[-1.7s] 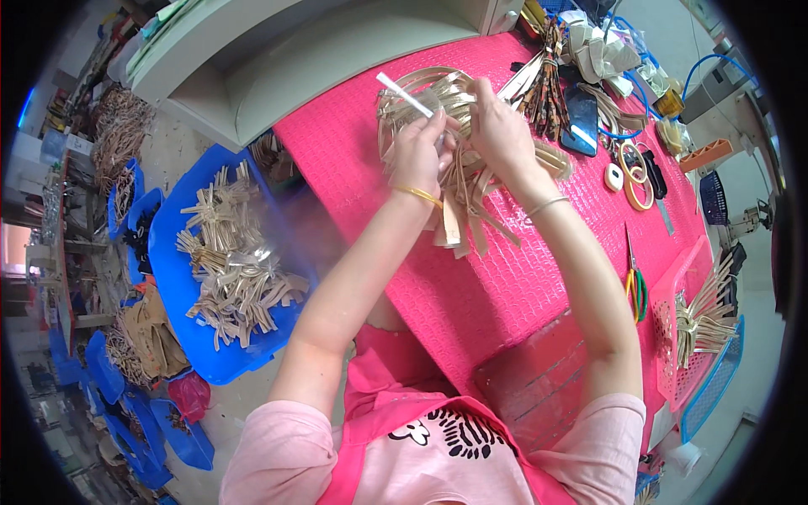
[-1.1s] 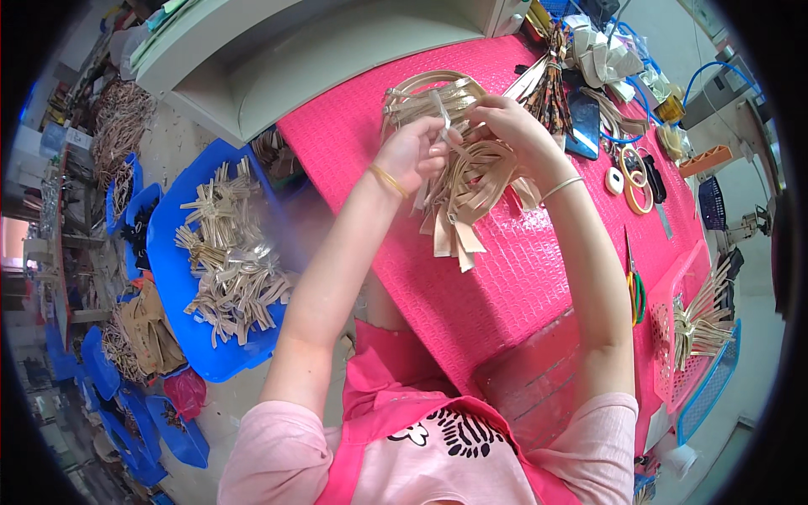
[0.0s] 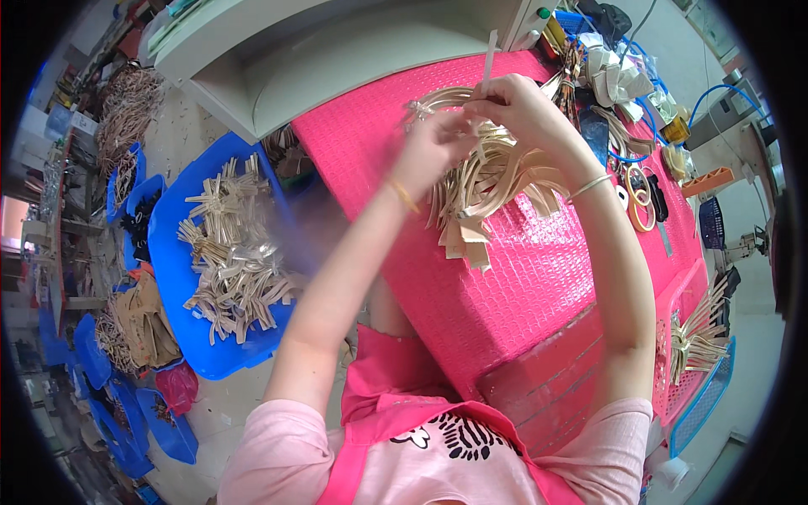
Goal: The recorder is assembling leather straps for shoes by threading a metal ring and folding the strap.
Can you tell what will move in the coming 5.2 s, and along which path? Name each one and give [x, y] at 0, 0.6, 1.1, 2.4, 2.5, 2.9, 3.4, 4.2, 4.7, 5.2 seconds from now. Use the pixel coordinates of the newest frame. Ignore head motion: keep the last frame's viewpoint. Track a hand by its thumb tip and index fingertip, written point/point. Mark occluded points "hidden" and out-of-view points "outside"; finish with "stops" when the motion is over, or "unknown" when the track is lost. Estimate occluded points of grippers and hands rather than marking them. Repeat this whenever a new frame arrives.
bundle of gold looped straps: [477, 164] [481, 166] [476, 172] [472, 161] [467, 160] [483, 162] [304, 166] hidden hidden hidden
white tie strip: [487, 73] [489, 114] [477, 122] [460, 135] [457, 134] [463, 134] hidden hidden hidden hidden
yellow and green scissors: [636, 291] [636, 291] [636, 291] [636, 291] [636, 291] [637, 305] [638, 319] [649, 322] stops
left hand: [470, 126]/[476, 115] [466, 133]/[465, 146] [475, 120]/[473, 138] [445, 140]/[438, 141] [440, 144]/[435, 146] [438, 136]/[446, 108] [253, 192]/[240, 174] [673, 325]/[672, 297] [672, 324]/[656, 319] [714, 319]/[700, 322]
right hand: [471, 109]/[472, 106] [526, 117]/[538, 102] [489, 130]/[485, 110] [491, 107]/[492, 100] [489, 110]/[489, 104] [521, 108]/[518, 71] [636, 322]/[637, 307] [667, 356]/[683, 329] [654, 348]/[676, 316] [675, 331]/[687, 318]

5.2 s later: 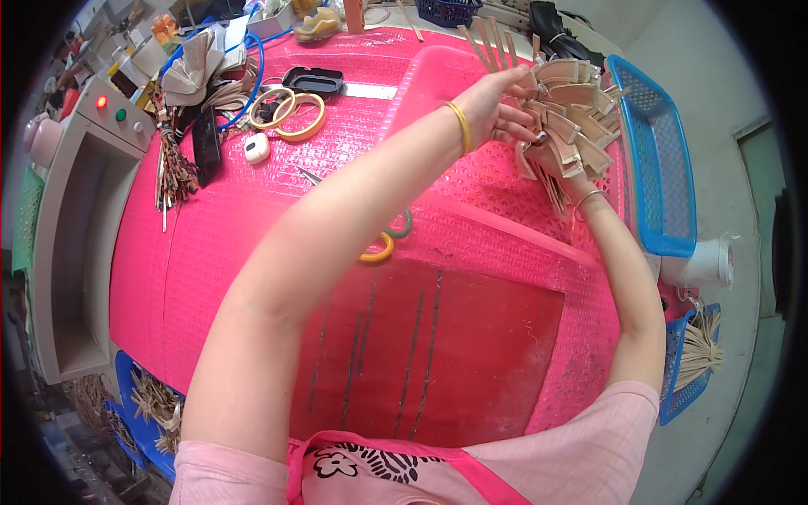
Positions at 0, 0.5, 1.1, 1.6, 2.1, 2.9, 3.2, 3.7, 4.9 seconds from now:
bunch of beige buckle straps: [568, 114] [600, 103] [343, 391] [369, 327] [411, 259] [416, 215] stops
pink plastic basket: [499, 154] [499, 154] [499, 154] [487, 156] [709, 132] [650, 161] stops
beige strap with buckle: hidden hidden hidden hidden hidden [449, 207] [463, 219] [314, 369] [248, 369]
left hand: [524, 75]/[524, 100] [516, 100]/[521, 58] [357, 433]/[378, 389] [371, 334]/[390, 322] [424, 259]/[436, 243] [439, 352]/[428, 304] [432, 272]/[457, 265] [256, 308]/[249, 292] [243, 382]/[239, 359]
right hand: [514, 144]/[515, 112] [576, 106]/[570, 92] [273, 344]/[288, 343] [533, 236]/[528, 224] [695, 156]/[698, 132] [500, 208]/[513, 192] [496, 246]/[506, 240] [405, 468]/[390, 457] [271, 391]/[270, 388]

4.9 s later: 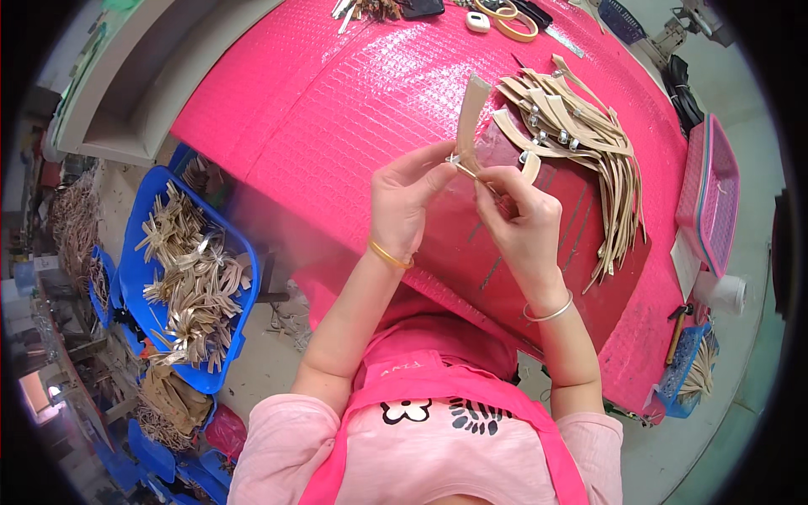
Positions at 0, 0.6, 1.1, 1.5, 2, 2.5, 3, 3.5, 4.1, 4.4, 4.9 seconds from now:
beige strap with buckle: [470, 151] [493, 169] [506, 179] [494, 166] [483, 169] [455, 178] [452, 179] [457, 190] [410, 164] [386, 103] [322, 83]
left hand: [447, 166]/[449, 144] [471, 177]/[470, 163] [500, 174]/[524, 175] [487, 171]/[509, 176] [480, 174]/[499, 187] [461, 201]/[466, 183] [456, 207]/[453, 192] [464, 210]/[464, 193] [447, 209]/[449, 197] [386, 96]/[392, 80] [583, 132]/[594, 151]
right hand: [485, 183]/[490, 178] [498, 187]/[495, 179] [523, 215]/[521, 194] [499, 240]/[499, 226] [494, 233]/[494, 221] [506, 197]/[487, 187] [500, 194]/[502, 214] [495, 206]/[505, 224] [455, 176]/[456, 181] [539, 112]/[535, 114] [644, 175]/[645, 171]

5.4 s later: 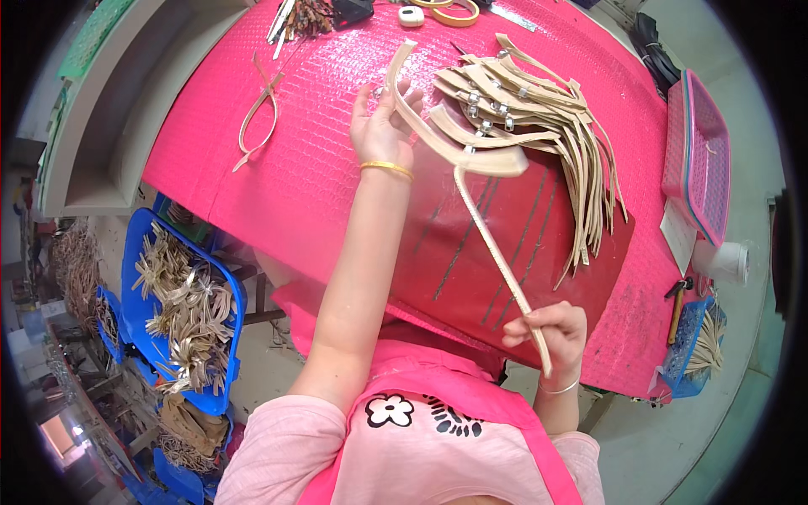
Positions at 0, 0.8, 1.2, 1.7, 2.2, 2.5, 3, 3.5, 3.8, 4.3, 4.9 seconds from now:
beige strap with buckle: [460, 167] [420, 154] [423, 155] [420, 178] [453, 194] [442, 193] [442, 198] [424, 191] [431, 201] [425, 189] [260, 116]
left hand: [389, 90]/[381, 84] [389, 162]/[400, 138] [395, 166]/[402, 142] [408, 177]/[428, 176] [424, 190]/[451, 193] [424, 191]/[445, 185] [426, 217]/[438, 204] [408, 204]/[406, 179] [421, 212]/[421, 197] [408, 211]/[412, 189] [251, 119]/[245, 113]
right hand: [540, 317]/[528, 311] [428, 181]/[430, 177] [414, 190]/[417, 185] [441, 197]/[437, 188] [460, 246]/[451, 233] [449, 254]/[438, 243] [457, 183]/[460, 181] [437, 204]/[437, 218] [451, 206]/[457, 219] [438, 137]/[440, 146] [466, 167]/[459, 168]

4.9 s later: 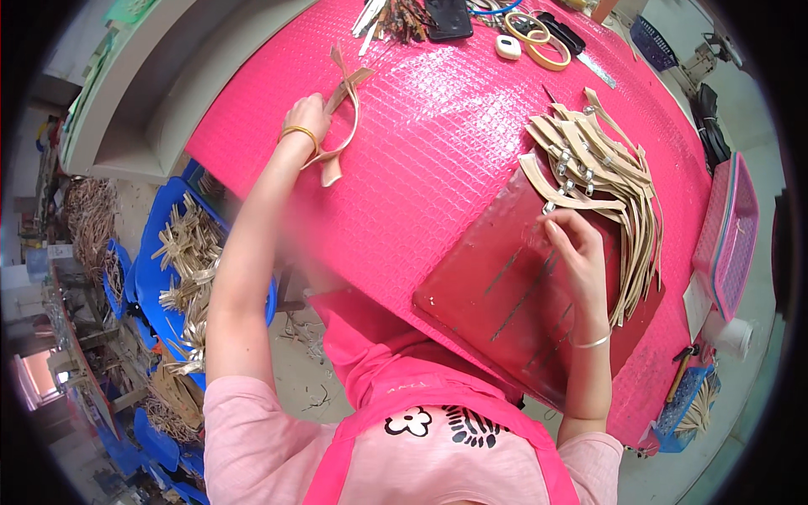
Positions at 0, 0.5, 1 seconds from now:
beige strap with buckle: [333, 111] [282, 69] [282, 69]
left hand: [320, 111]/[315, 103] [278, 48]/[267, 29] [611, 154]/[621, 160]
right hand: [550, 225]/[541, 222] [667, 202]/[674, 197] [649, 285]/[647, 269]

